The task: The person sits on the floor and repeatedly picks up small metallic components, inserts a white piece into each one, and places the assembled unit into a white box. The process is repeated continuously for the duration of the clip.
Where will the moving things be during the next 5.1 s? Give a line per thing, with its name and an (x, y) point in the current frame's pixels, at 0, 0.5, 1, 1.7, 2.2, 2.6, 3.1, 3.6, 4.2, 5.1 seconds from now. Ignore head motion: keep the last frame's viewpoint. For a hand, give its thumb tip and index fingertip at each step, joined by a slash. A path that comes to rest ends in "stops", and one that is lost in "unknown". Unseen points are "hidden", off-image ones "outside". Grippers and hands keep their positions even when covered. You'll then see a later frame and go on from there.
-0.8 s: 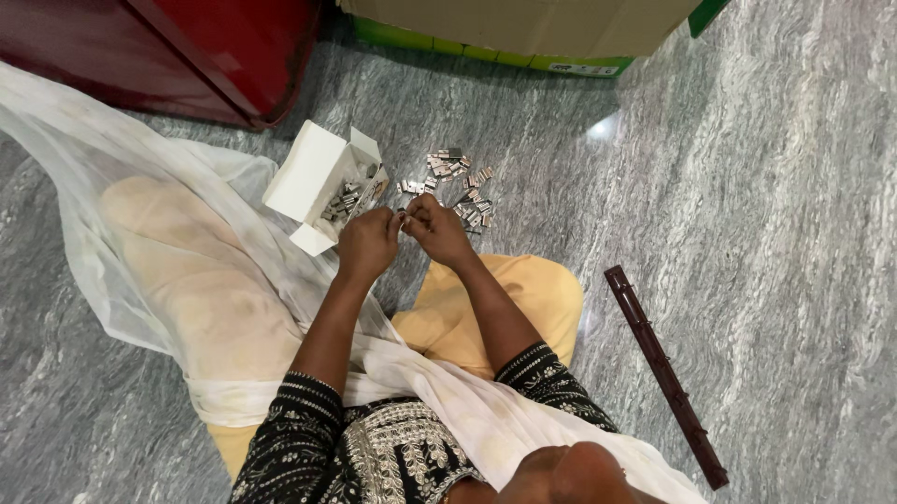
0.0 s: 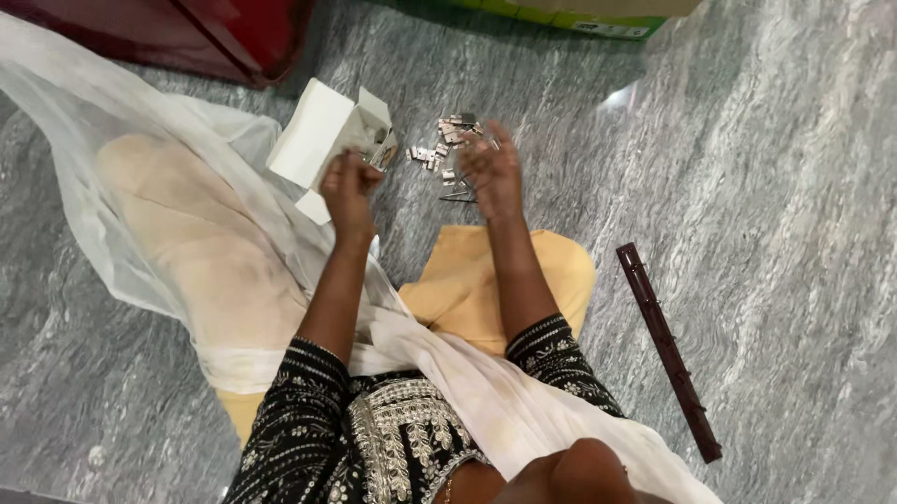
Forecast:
small metal component: (367, 162) (407, 211) (405, 208) (410, 207) (334, 169) hidden hidden hidden hidden hidden
small metal component: hidden hidden hidden hidden hidden (426, 188) (430, 177) (388, 201) (402, 203) (405, 203)
left hand: (354, 164)/(365, 174) (401, 211)/(397, 220) (397, 207)/(392, 223) (400, 204)/(393, 226) (348, 175)/(334, 186) (382, 208)/(373, 215) (399, 217)/(391, 222) (396, 207)/(393, 190) (398, 205)/(392, 206) (402, 205)/(396, 216)
right hand: (484, 154)/(487, 135) (413, 204)/(410, 201) (409, 207)/(421, 213) (414, 206)/(426, 211) (435, 176)/(436, 178) (492, 154)/(490, 154) (439, 188)/(442, 183) (410, 199)/(404, 196) (411, 195)/(410, 199) (411, 205)/(420, 208)

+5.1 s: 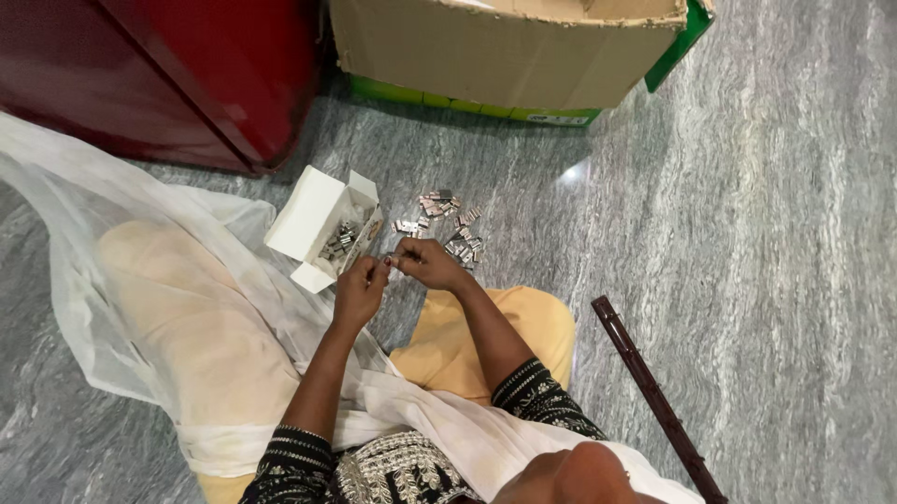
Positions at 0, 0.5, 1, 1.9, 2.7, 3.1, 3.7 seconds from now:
small metal component: (390, 260) (392, 268) (397, 266) (394, 262) (391, 261) (338, 240) hidden
left hand: (386, 263)/(380, 275) (388, 267)/(381, 281) (389, 266)/(382, 279) (385, 263)/(379, 277) (382, 258)/(373, 276) (344, 245)/(348, 256) (352, 264)/(344, 271)
right hand: (394, 264)/(402, 265) (397, 267)/(409, 270) (400, 270)/(414, 268) (396, 262)/(405, 269) (395, 267)/(409, 267) (407, 233)/(406, 236) (473, 197)/(472, 201)

